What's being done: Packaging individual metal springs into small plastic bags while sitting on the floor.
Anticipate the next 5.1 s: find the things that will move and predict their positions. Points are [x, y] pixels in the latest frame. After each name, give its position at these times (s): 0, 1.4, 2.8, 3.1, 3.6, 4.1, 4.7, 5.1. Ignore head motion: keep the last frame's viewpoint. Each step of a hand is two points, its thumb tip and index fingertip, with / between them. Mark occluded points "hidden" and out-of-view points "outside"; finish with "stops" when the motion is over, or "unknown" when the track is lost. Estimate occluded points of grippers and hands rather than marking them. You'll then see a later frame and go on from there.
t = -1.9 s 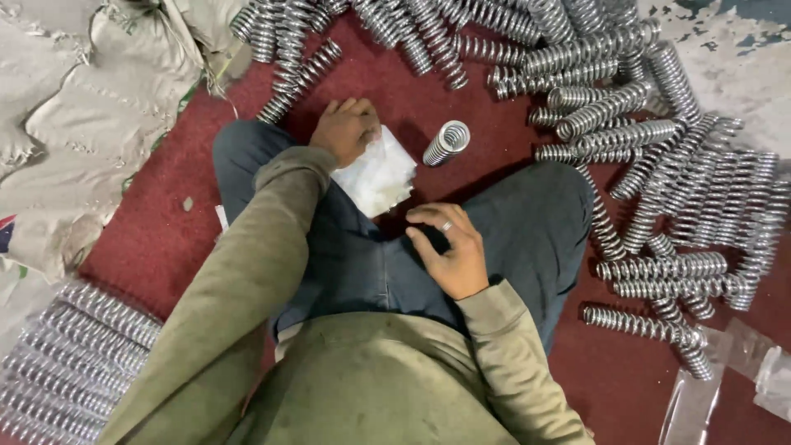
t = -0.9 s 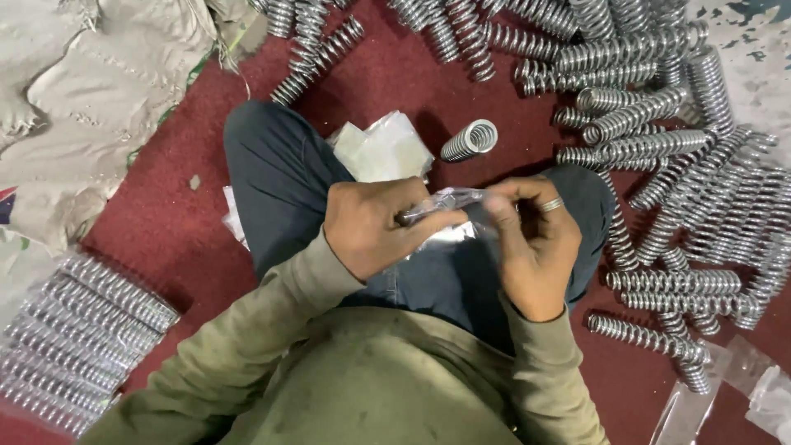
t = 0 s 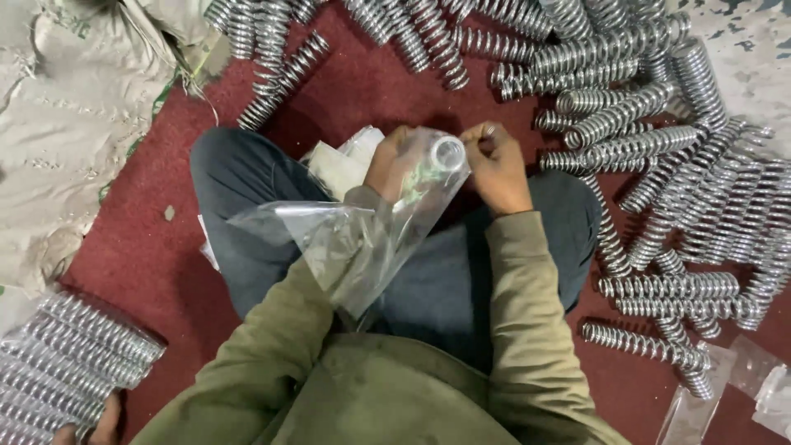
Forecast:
chrome coil spring: [441, 158] [424, 232] [78, 338] stops
clear plastic bag: [377, 229] [427, 229] [78, 338] stops
chrome coil spring: [438, 43] [438, 43] [426, 165] [435, 171] stops
clear plastic bag: hidden hidden [332, 134] [227, 200] [343, 401] [303, 306] [350, 380] [375, 320]
left hand: [428, 136]/[427, 147] [462, 296]/[444, 222] [334, 119]/[325, 111] [151, 113]/[65, 83] [333, 321]/[344, 296] [167, 249]/[150, 255] [427, 278]/[437, 266] [419, 185]/[423, 195]
right hand: [465, 141]/[457, 141] [456, 231]/[449, 210] [415, 142]/[441, 139] [330, 246]/[335, 231] [454, 427]/[434, 254] [433, 310]/[417, 267] [453, 258]/[457, 259] [456, 196]/[456, 201]

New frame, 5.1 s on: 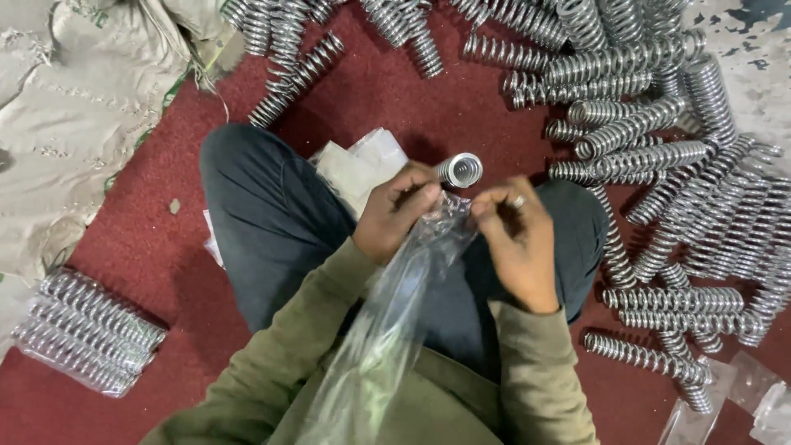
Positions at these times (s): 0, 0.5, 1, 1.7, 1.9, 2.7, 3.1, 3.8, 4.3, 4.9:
chrome coil spring: [457, 172] [457, 172] [435, 180] [411, 234] [197, 218] [95, 306] stops
clear plastic bag: [389, 321] [440, 173] [436, 173] [412, 233] [195, 210] [95, 306] stops
chrome coil spring: [297, 80] [297, 80] [297, 80] [297, 80] [297, 80] [305, 120] [434, 180] [449, 173] stops
clear plastic bag: hidden hidden hidden hidden hidden hidden hidden hidden [374, 141] [389, 241]
left hand: [436, 188]/[440, 198] [413, 180]/[413, 168] [429, 235]/[411, 184] [392, 257]/[371, 214] [251, 253]/[169, 212] [290, 146]/[274, 128] [386, 162]/[370, 135] [394, 129]/[379, 124] [386, 113]/[378, 111] [395, 220]/[386, 206]
right hand: [473, 200]/[473, 206] [459, 176]/[468, 164] [440, 238]/[438, 197] [429, 261]/[421, 228] [337, 274]/[322, 241] [316, 125]/[339, 122] [437, 191]/[459, 191] [386, 228]/[414, 170] [450, 268]/[455, 260] [449, 215]/[444, 196]

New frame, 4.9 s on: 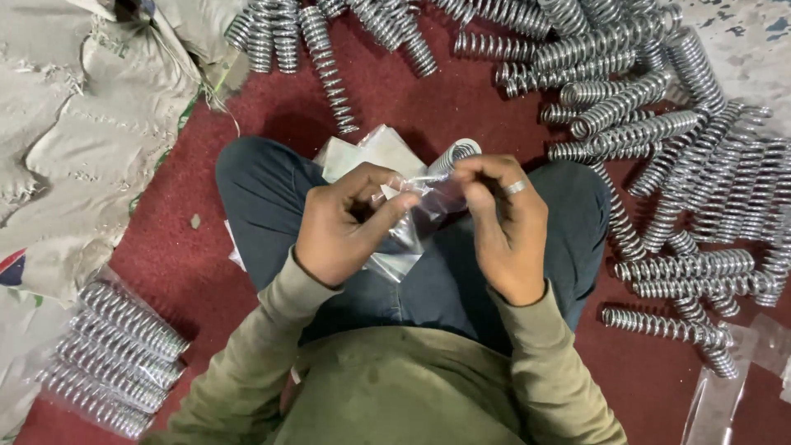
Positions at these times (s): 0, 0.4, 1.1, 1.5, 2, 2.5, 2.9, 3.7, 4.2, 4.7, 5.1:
chrome coil spring: [454, 158] [454, 158] [454, 158] [454, 158] [455, 177] [443, 213] [447, 231] [113, 292] [133, 308] stops
clear plastic bag: [408, 222] [424, 278] [462, 302] [475, 184] [453, 167] [443, 216] [447, 232] [112, 293] [133, 308] stops
chrome coil spring: [619, 105] [619, 105] [619, 105] [619, 105] [619, 105] [619, 105] [619, 105] [615, 111] [536, 150] [451, 169] [451, 169]
clear plastic bag: hidden hidden hidden hidden hidden hidden hidden hidden [370, 160] [371, 163] [418, 264]
left hand: [411, 204]/[402, 193] [407, 241]/[411, 254] [443, 239]/[457, 258] [445, 142]/[447, 160] [448, 190]/[437, 164] [464, 205]/[465, 186] [487, 269]/[482, 227] [183, 283]/[146, 270] [367, 158]/[358, 149] [392, 161]/[358, 178] [419, 250]/[421, 224]
right hand: [461, 191]/[455, 176] [496, 192]/[480, 195] [485, 229]/[474, 239] [479, 138]/[474, 144] [450, 191]/[454, 169] [442, 225]/[443, 230] [458, 246]/[462, 223] [600, 164]/[624, 106] [536, 160]/[582, 125] [416, 206]/[463, 138] [457, 198]/[441, 198]

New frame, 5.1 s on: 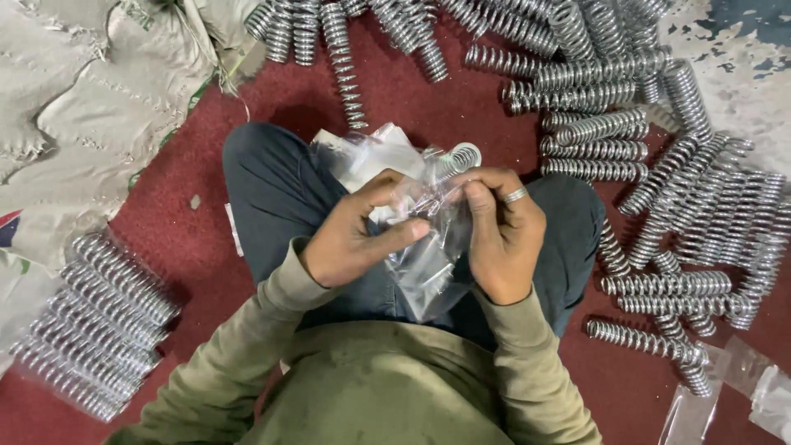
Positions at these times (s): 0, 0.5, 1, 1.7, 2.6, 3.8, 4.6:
chrome coil spring: [457, 161] [457, 161] [457, 161] [453, 175] [460, 211] [136, 232] [154, 253]
clear plastic bag: [426, 241] [479, 319] [427, 241] [453, 189] [461, 211] [137, 232] [154, 253]
chrome coil spring: [602, 69] [602, 69] [602, 69] [602, 69] [602, 69] [672, 151] [452, 167]
clear plastic bag: hidden hidden [448, 315] [448, 315] [448, 315] [448, 315] [370, 328]
left hand: [429, 227]/[432, 203] [466, 243]/[471, 210] [442, 153]/[447, 161] [438, 197]/[429, 149] [483, 247]/[476, 180] [169, 224]/[146, 206] [364, 347]/[350, 302]
right hand: [470, 179]/[454, 179] [481, 219]/[490, 210] [480, 164]/[477, 166] [443, 194]/[454, 175] [467, 205]/[475, 196] [625, 174]/[645, 144] [431, 174]/[473, 135]

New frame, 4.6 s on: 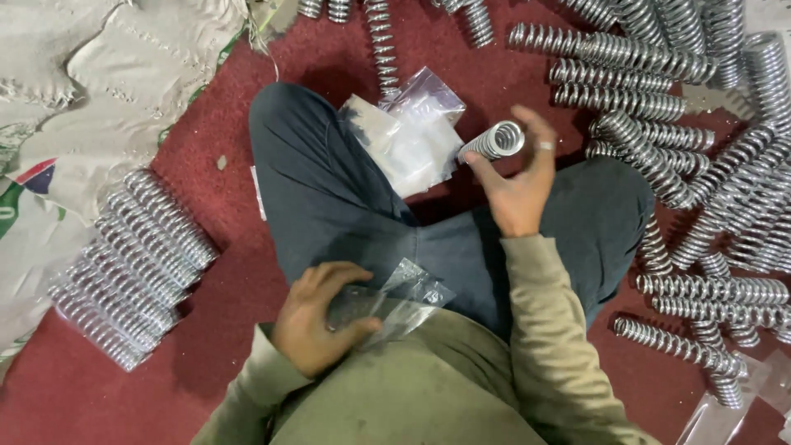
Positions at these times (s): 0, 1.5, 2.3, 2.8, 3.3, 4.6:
clear plastic bag: [389, 307] [424, 262] [415, 255] [439, 222] [427, 259] [484, 170]
left hand: [382, 325]/[371, 278] [413, 261]/[433, 221] [399, 253]/[413, 237] [397, 256]/[392, 245] [389, 250]/[400, 251] [454, 139]/[450, 147]
right hand: [467, 150]/[519, 109] [414, 243]/[432, 205] [421, 248]/[439, 183] [492, 203]/[502, 185] [463, 239]/[461, 232] [486, 151]/[490, 151]

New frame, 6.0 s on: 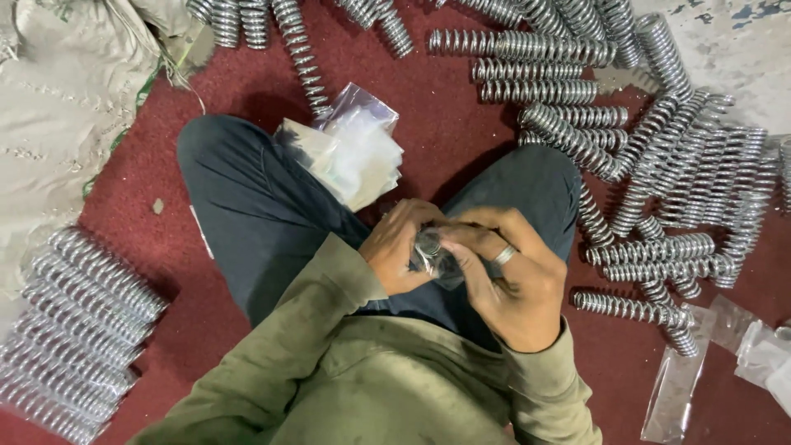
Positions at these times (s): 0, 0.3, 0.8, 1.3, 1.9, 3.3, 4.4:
chrome coil spring: [429, 244] [421, 232] [423, 217] [417, 226] [56, 217] [111, 257] [111, 257]
clear plastic bag: [433, 251] [422, 232] [423, 217] [417, 226] [54, 217] [111, 257] [111, 257]
chrome coil spring: [572, 142] [572, 142] [572, 142] [572, 142] [551, 128] [414, 148] [414, 148]
clear plastic bag: hidden hidden hidden hidden hidden [370, 189] [396, 273]
left hand: [445, 257]/[444, 220] [446, 258]/[439, 221] [476, 260]/[460, 257] [476, 293]/[454, 238] [137, 246]/[41, 227] [358, 126]/[344, 167] [397, 266]/[403, 252]
right hand: [442, 238]/[437, 230] [435, 239]/[426, 244] [449, 253]/[445, 220] [434, 258]/[427, 216] [565, 147]/[570, 126] [411, 146]/[419, 132] [485, 192]/[482, 192]

